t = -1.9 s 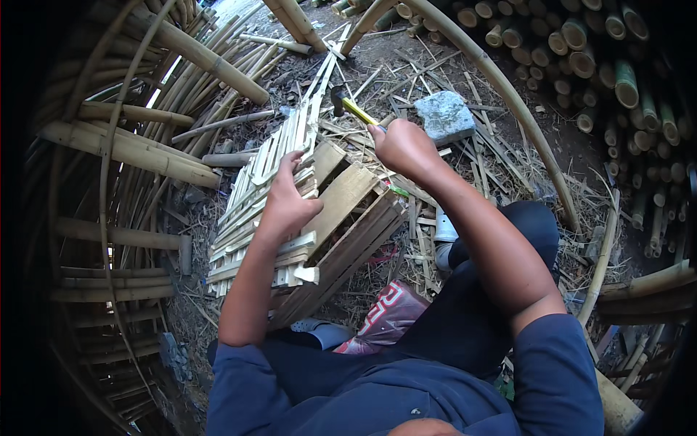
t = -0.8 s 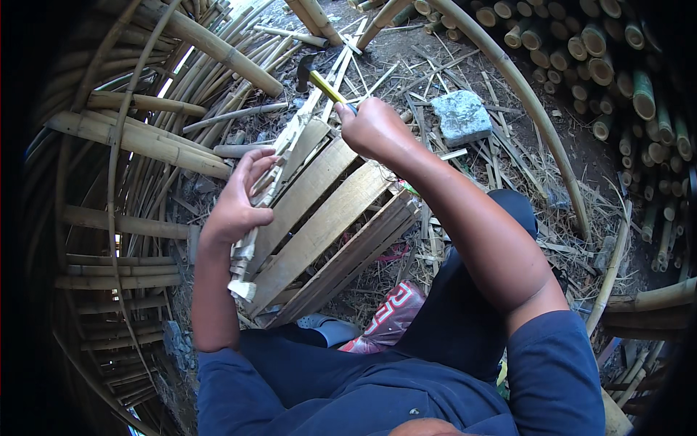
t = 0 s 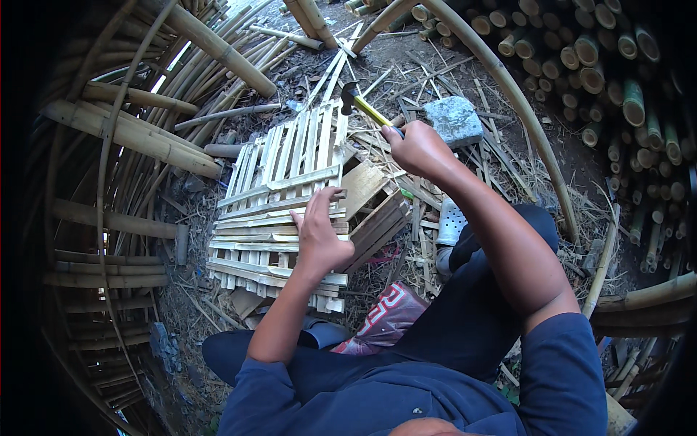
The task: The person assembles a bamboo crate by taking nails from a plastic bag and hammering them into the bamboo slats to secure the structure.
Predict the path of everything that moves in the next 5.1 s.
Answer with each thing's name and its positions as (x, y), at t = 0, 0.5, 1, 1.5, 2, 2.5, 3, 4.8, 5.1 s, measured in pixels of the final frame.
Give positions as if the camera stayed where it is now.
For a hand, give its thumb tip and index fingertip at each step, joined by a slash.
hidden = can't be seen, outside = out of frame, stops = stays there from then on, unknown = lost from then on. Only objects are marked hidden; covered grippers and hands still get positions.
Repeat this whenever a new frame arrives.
yellow-handled claw hammer: (370, 111) (377, 114) (351, 164) (368, 171) (371, 173) (372, 163) (371, 180) (291, 188) (279, 203)
bamboo slat panel: (283, 205) (287, 203) (289, 206) (294, 208) (295, 210) (296, 211) (294, 209) (283, 212) (271, 215)
left hand: (344, 237)/(338, 191) (361, 227)/(353, 187) (316, 160)/(306, 139) (322, 159)/(312, 138) unknown
right hand: (386, 129)/(404, 150) (394, 135)/(413, 155) (378, 172)/(402, 178) (400, 181)/(418, 185) (396, 186)/(414, 188) (401, 182)/(416, 184) (401, 193)/(419, 194) (330, 200)/(333, 195) (305, 217)/(313, 202)

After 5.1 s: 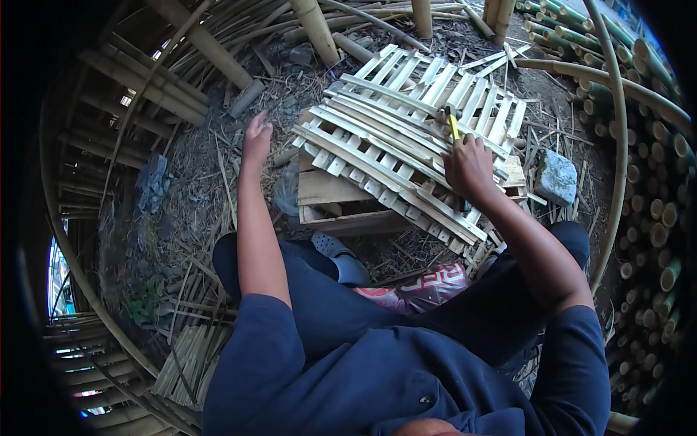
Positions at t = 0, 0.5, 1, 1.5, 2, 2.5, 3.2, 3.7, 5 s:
yellow-handled claw hammer: (454, 130) (451, 116) stops
clear plastic bag of nails: (288, 192) (307, 183) (243, 144) (380, 86) (408, 165) (419, 158) (420, 152) (420, 152) (417, 142)
left hand: (274, 123)/(268, 111) (305, 193)/(303, 201) (246, 135)/(242, 132) (320, 137)/(322, 120) (369, 167)/(363, 160) (377, 175)/(381, 154) (375, 178)/(382, 149) (373, 178)/(383, 147) (375, 174)/(374, 137)
right hand: (445, 156)/(458, 150) (403, 173)/(404, 166) (421, 172)/(424, 163) (439, 136)/(443, 138) (411, 173)/(418, 173) (416, 169)/(419, 158) (419, 168)/(422, 167) (415, 170)/(422, 169) (411, 160)/(414, 158)

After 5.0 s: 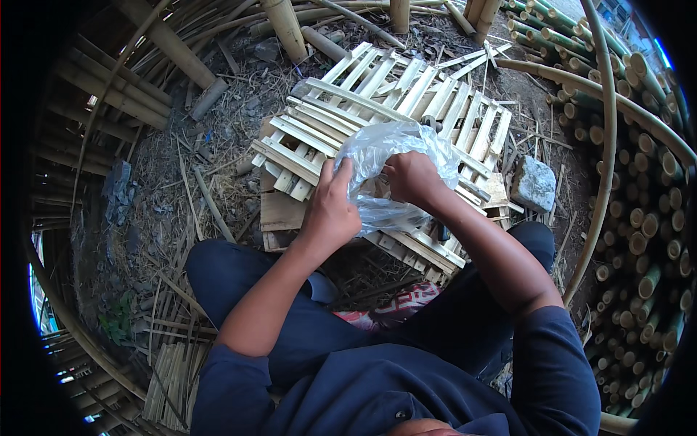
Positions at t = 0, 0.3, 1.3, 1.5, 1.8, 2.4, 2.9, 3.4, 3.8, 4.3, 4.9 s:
yellow-handled claw hammer: (432, 126) (432, 126) (432, 126) (432, 126) (432, 126) (432, 126) (432, 126) (432, 126) (433, 151) (447, 236) (447, 236)
clear plastic bag of nails: (394, 174) (390, 174) (374, 176) (376, 178) (296, 147) (209, 210) (241, 226) stops
small nail: hidden hidden (371, 170) (372, 171) (367, 211) (362, 194) (370, 192) (388, 194) (348, 154) hidden hidden
left hand: (345, 202)/(344, 159) (344, 200)/(340, 155) (338, 197)/(330, 152) (339, 195)/(328, 149) (277, 159)/(246, 124) (238, 206)/(219, 202) (239, 217)/(240, 205) (379, 202)/(388, 189) (343, 155)/(346, 148) (322, 115)/(318, 116) (312, 105)/(310, 104)
right hand: (385, 179)/(387, 176) (378, 174)/(380, 173) (370, 162)/(377, 164) (369, 165)/(374, 165) (369, 209)/(370, 212) (370, 195)/(366, 190) (369, 188)/(372, 180) (384, 197)/(390, 179) (421, 184)/(441, 176) (401, 177)/(421, 136) (419, 161)/(442, 176)

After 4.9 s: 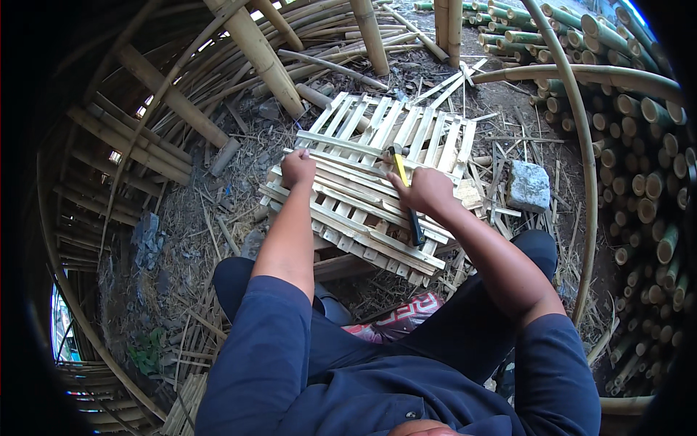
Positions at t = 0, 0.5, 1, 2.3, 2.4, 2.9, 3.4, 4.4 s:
yellow-handled claw hammer: (402, 171) (417, 157) (480, 147) (448, 179) (447, 179) (467, 167) (487, 153) (490, 153)
bamboo slat panel: (370, 174) (370, 174) (375, 180) (379, 179) (376, 180) (381, 180) (389, 182) (400, 191)
left hand: (306, 153)/(305, 152) (286, 167)/(287, 165) (280, 168)/(284, 170) (285, 164)/(286, 166) (283, 163)/(284, 165) (284, 168)/(286, 170) (286, 179)/(291, 182) (306, 214)/(309, 217)
right hand: (388, 182)/(414, 193) (427, 186)/(434, 188) (466, 172)/(470, 192) (439, 213)/(459, 227) (439, 213)/(459, 226) (457, 208)/(472, 214) (475, 199)/(488, 202) (484, 186)/(499, 191)

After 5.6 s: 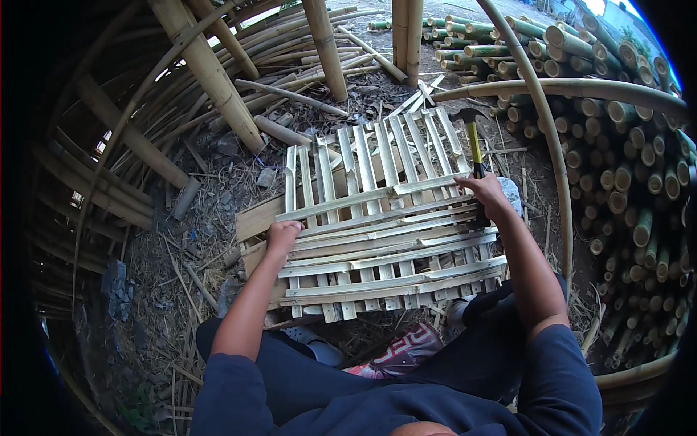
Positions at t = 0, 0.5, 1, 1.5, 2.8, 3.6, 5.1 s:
yellow-handled claw hammer: (474, 143) (456, 134) (390, 111) (368, 123) (413, 185) (417, 207) (425, 197)
bamboo slat panel: (383, 219) (371, 210) (342, 214) (338, 223) (342, 227) (351, 223) (351, 223)
left hand: (301, 224)/(304, 226) (289, 225)/(294, 226) (275, 251)/(280, 250) (293, 278)/(298, 277) (292, 228)/(295, 221) (264, 223)/(267, 224) (255, 220)/(258, 218)
right hand: (456, 180)/(471, 187) (447, 173)/(462, 177) (403, 147)/(419, 142) (387, 150)/(403, 141) (414, 223)/(429, 229) (419, 245)/(433, 252) (422, 238)/(440, 241)

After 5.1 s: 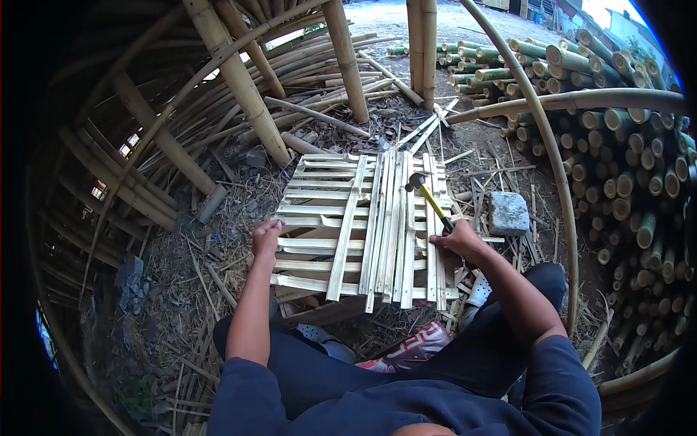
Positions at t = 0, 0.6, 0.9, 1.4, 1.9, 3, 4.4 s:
yellow-handled claw hammer: (432, 203) (422, 163) (405, 158) (390, 154) (376, 151) (436, 184) (432, 237)
bamboo slat panel: (367, 226) (356, 219) (345, 223) (335, 229) (339, 225) (339, 227) (353, 219)
left hand: (280, 222)/(282, 221) (273, 242)/(276, 239) (272, 261)/(277, 261) (306, 295)/(310, 294) (339, 302)/(344, 305) (340, 294)/(341, 293) (398, 233)/(397, 229)
right hand: (430, 239)/(446, 242) (426, 202)/(444, 199) (411, 192)/(428, 186) (401, 178)/(410, 170) (391, 172)/(394, 161) (443, 228)/(450, 228) (446, 244)/(460, 273)

